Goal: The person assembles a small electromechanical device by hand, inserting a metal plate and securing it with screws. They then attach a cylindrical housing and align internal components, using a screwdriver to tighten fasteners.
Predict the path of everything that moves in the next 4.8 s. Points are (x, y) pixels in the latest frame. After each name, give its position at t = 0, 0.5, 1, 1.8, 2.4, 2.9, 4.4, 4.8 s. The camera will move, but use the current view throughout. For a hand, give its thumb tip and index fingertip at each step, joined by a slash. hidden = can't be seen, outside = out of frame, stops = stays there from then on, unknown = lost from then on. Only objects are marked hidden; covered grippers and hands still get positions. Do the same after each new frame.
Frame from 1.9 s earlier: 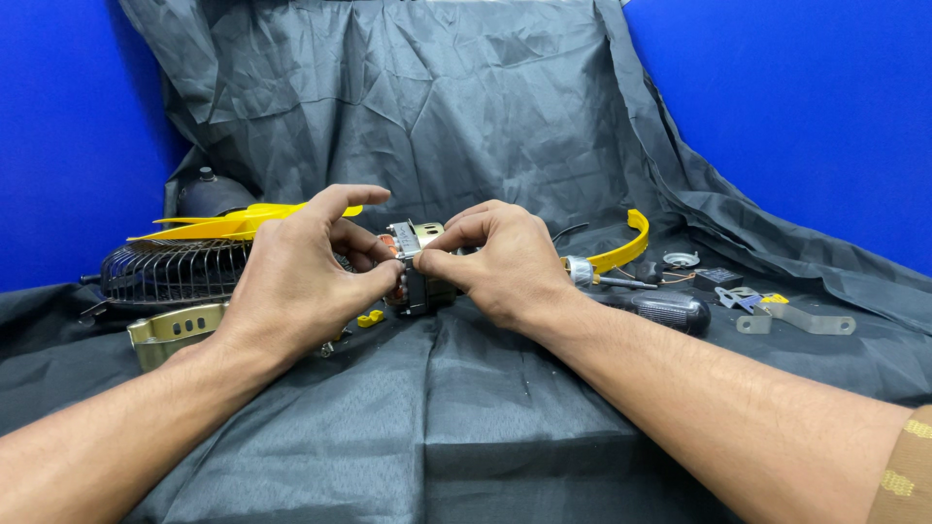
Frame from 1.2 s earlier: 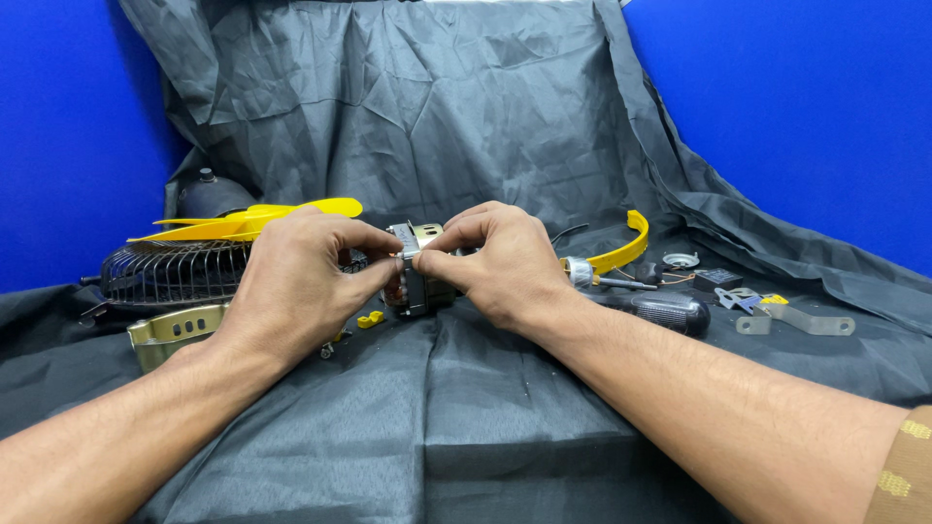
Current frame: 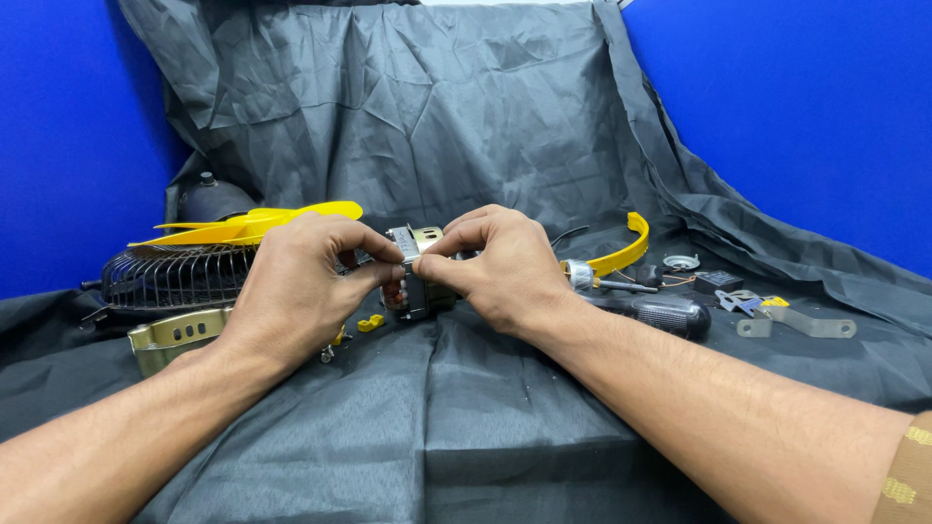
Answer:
left hand: (392, 272)/(394, 255) (387, 269)/(387, 235) (395, 270)/(385, 236) (392, 271)/(391, 235) (393, 263)/(384, 227) (393, 273)/(392, 228) (396, 274)/(396, 226) (399, 272)/(384, 210)

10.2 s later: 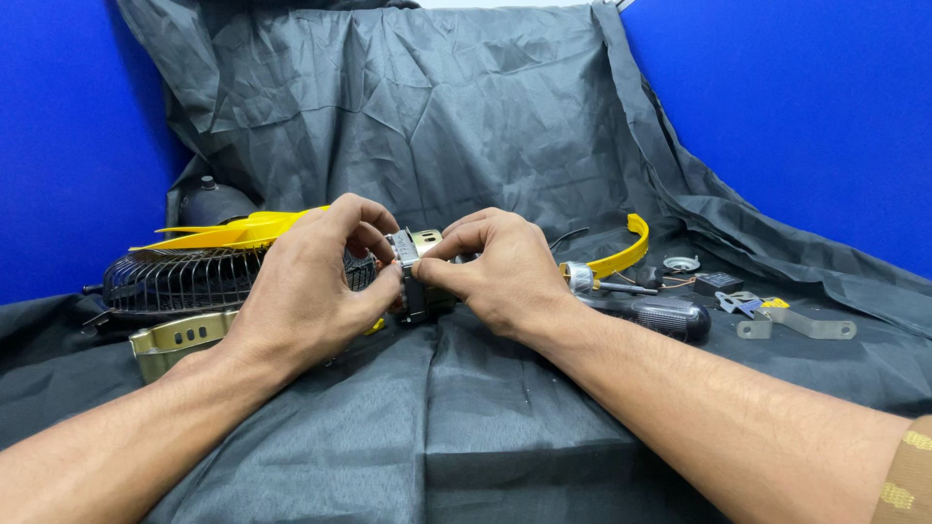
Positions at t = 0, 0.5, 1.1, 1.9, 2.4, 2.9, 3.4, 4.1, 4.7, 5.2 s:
left hand: (393, 271)/(385, 228) (393, 271)/(388, 228) (396, 278)/(393, 229) (397, 269)/(390, 229) (398, 272)/(391, 229) (400, 273)/(395, 229) (398, 272)/(392, 236) (398, 272)/(390, 232) (398, 270)/(378, 228) (399, 280)/(388, 254)

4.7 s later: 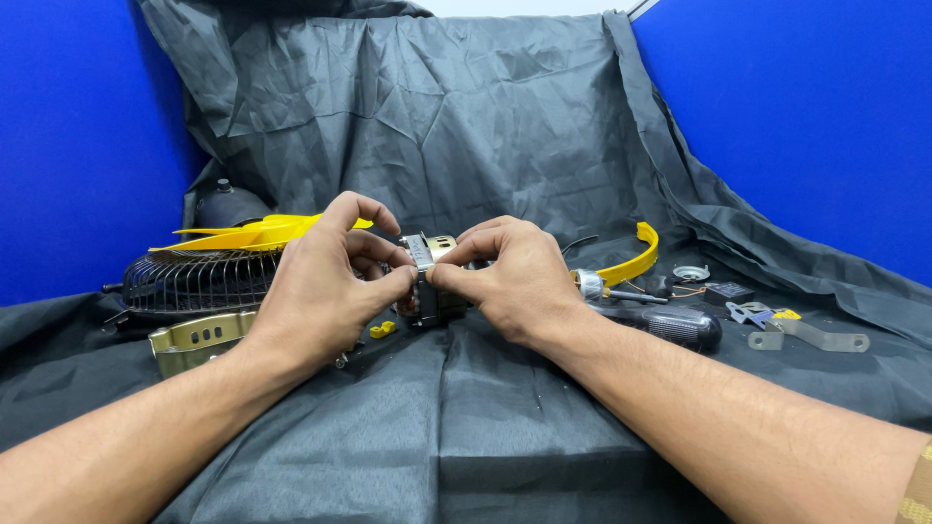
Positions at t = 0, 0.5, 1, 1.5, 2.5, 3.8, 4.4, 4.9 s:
left hand: (409, 275)/(389, 233) (409, 285)/(398, 259) (406, 273)/(397, 274) (408, 284)/(402, 264) (417, 289)/(405, 270) (405, 261)/(395, 269) (404, 260)/(395, 260) (405, 272)/(399, 257)

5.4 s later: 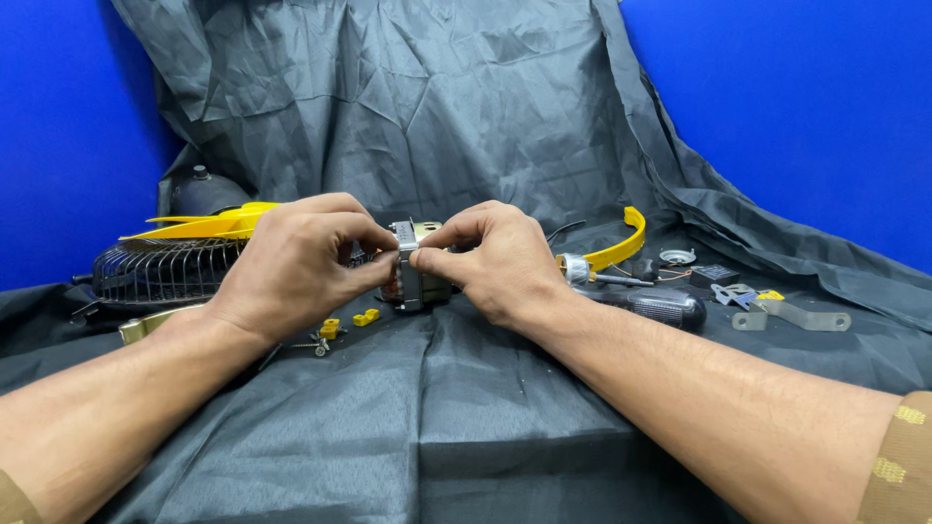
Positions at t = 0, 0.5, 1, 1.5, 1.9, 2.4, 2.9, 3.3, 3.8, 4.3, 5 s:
left hand: (393, 265)/(388, 244) (384, 258)/(382, 245) (382, 258)/(383, 238) (384, 253)/(381, 244) (381, 245)/(381, 240) (385, 252)/(387, 245) (381, 255)/(383, 240) (390, 258)/(383, 240) (382, 249)/(382, 234) (379, 252)/(382, 247) (378, 257)/(374, 244)

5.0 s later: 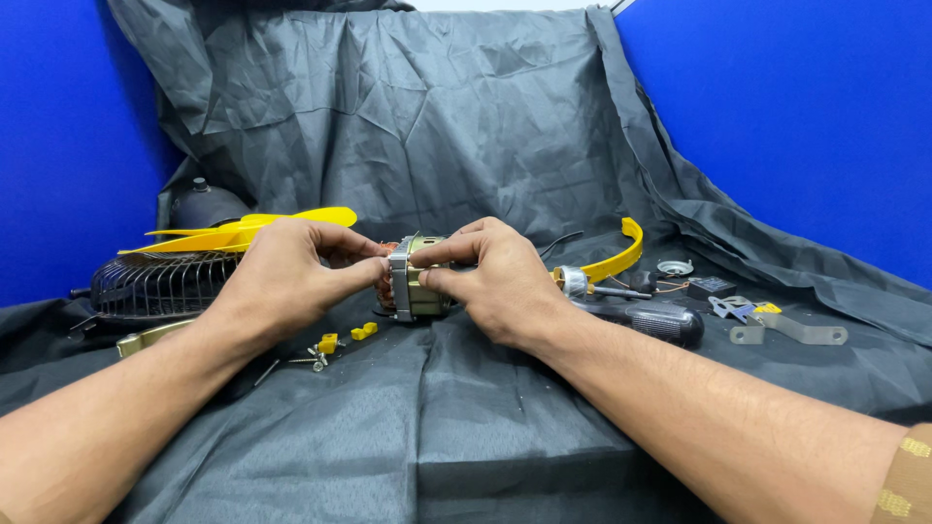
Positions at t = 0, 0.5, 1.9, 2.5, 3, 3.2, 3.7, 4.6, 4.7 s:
brass-colored fan motor: (412, 278) (411, 279) (410, 275) (415, 277) (418, 278) (421, 279) (421, 278) (434, 279) (435, 280)
black-handled screwdriver: (650, 319) (650, 319) (650, 319) (650, 319) (650, 319) (650, 319) (650, 319) (554, 270) (528, 285)
left hand: (379, 272)/(375, 259) (379, 268)/(380, 257) (380, 265)/(377, 255) (377, 272)/(378, 254) (383, 269)/(382, 255) (395, 269)/(390, 250) (395, 270)/(386, 260) (402, 274)/(400, 253) (401, 275)/(401, 254)
right hand: (428, 283)/(418, 263) (428, 287)/(418, 267) (459, 261)/(464, 225) (443, 280)/(445, 252) (445, 284)/(449, 257) (449, 282)/(453, 256) (454, 287)/(456, 250) (560, 294)/(573, 299) (546, 302)/(562, 301)

